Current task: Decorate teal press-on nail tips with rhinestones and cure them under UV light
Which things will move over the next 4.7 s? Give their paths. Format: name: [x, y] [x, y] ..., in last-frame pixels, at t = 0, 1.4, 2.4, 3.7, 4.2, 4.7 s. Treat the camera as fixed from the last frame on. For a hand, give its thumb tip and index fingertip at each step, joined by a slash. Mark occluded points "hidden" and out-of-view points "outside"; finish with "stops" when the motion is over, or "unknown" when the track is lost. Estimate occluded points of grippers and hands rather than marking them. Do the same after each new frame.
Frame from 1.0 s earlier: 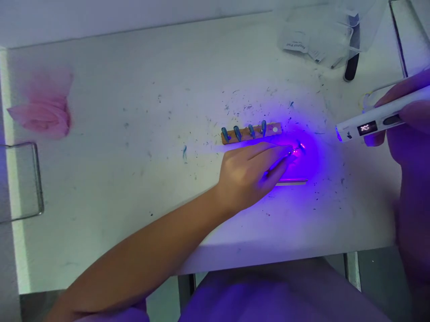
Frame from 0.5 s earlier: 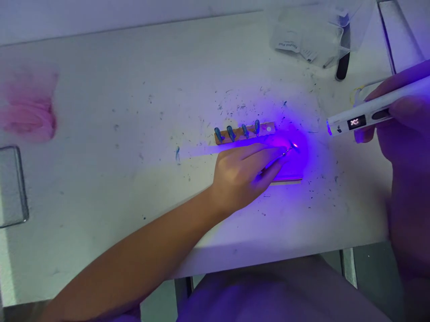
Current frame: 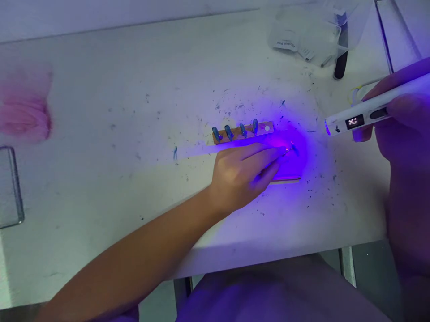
right hand: [377, 110]/[373, 98] [386, 106]/[370, 92] [383, 104]/[375, 92] [374, 108]/[368, 101] [378, 108]/[370, 97] [379, 106]/[371, 95]

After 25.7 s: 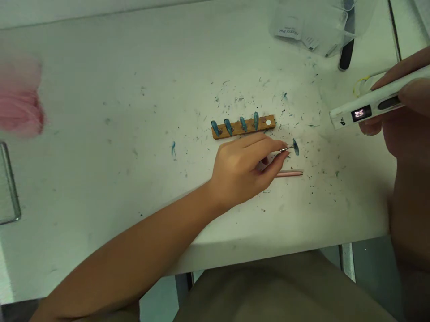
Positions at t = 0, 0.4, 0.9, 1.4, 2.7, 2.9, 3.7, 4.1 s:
white UV lamp pen: [377, 102] [377, 101] [368, 90] [344, 92] [324, 96] stops
teal nail tip on metal stand: [295, 147] [295, 147] [295, 147] [295, 147] [309, 160] [316, 167] [309, 124] [308, 125]
left hand: [286, 154]/[285, 154] [287, 153]/[284, 154] [287, 152]/[285, 154] [287, 154]/[285, 155] [304, 166]/[285, 149] [306, 171]/[287, 153] unknown

